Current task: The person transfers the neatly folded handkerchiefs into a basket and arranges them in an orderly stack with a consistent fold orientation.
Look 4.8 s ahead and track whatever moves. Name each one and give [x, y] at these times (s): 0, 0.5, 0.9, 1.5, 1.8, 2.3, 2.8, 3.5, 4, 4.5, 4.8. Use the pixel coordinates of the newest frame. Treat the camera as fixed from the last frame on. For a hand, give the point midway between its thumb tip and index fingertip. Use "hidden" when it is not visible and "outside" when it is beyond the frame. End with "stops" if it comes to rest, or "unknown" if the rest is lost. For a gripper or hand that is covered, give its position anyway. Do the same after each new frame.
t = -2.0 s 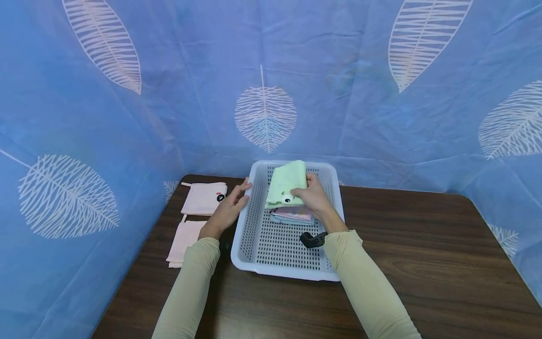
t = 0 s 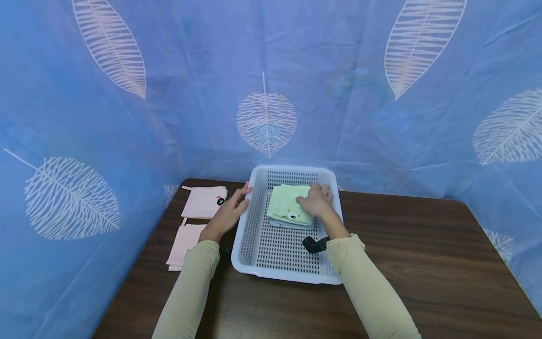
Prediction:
left hand: [258, 192] [257, 192] [257, 193] [253, 191] [248, 189] [244, 191] [240, 192] [228, 197] [218, 202] [213, 207] [212, 210]
right hand: [312, 189] [310, 183] [321, 186] [334, 193] [336, 203] [340, 210] [341, 210] [342, 210] [342, 215] stops

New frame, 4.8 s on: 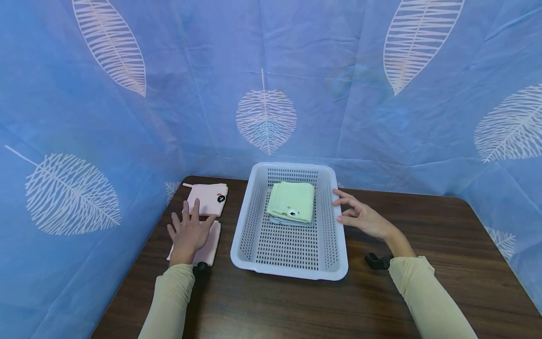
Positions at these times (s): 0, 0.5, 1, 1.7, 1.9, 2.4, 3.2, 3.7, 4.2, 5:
left hand: [211, 207] [203, 220] [196, 224] [198, 226] [198, 225] [201, 227] [201, 224] [201, 222] [201, 217] [201, 212]

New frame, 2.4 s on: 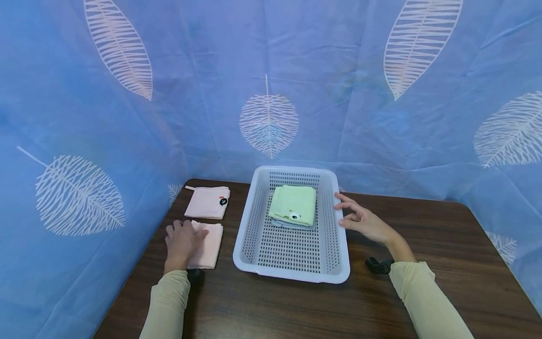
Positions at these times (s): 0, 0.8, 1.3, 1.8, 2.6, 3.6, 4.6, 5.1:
plain pink folded handkerchief: [201, 246] [200, 246] [201, 247] [201, 245] [204, 238] [207, 214] [217, 204] [234, 197]
left hand: [203, 229] [203, 226] [203, 224] [204, 219] [204, 214] [201, 196] [214, 184] [232, 177]

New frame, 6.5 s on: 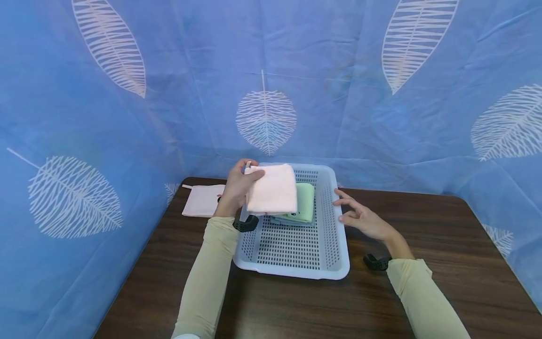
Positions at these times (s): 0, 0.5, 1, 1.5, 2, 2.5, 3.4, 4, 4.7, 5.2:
plain pink folded handkerchief: [271, 189] [281, 188] [286, 187] [291, 190] [292, 193] [293, 196] stops
left hand: [268, 168] [279, 167] [284, 166] [290, 170] [291, 173] [293, 177] [294, 178] [291, 177] [290, 171] [295, 159]

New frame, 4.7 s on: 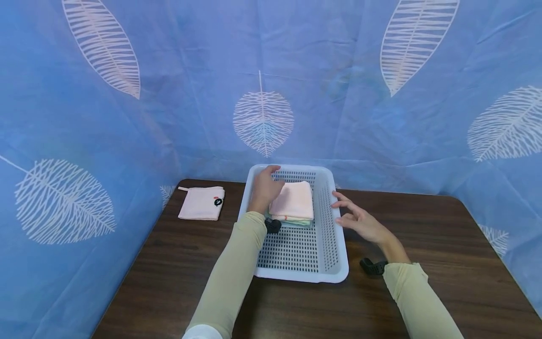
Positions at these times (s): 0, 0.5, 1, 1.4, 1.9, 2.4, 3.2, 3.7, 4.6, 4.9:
left hand: [287, 172] [293, 160] unknown

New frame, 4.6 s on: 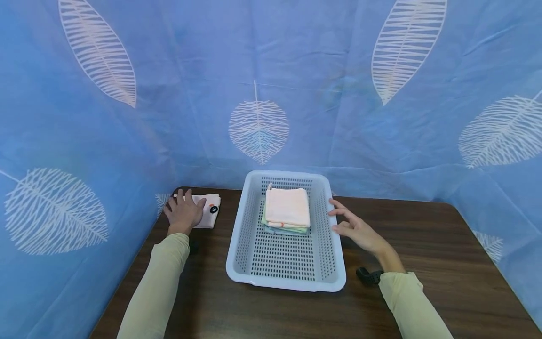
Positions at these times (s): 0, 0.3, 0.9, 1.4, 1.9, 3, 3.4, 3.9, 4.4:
left hand: [202, 194] [199, 196] [193, 203] [191, 210] [192, 210] [196, 210] [194, 209] [195, 207] [197, 203]

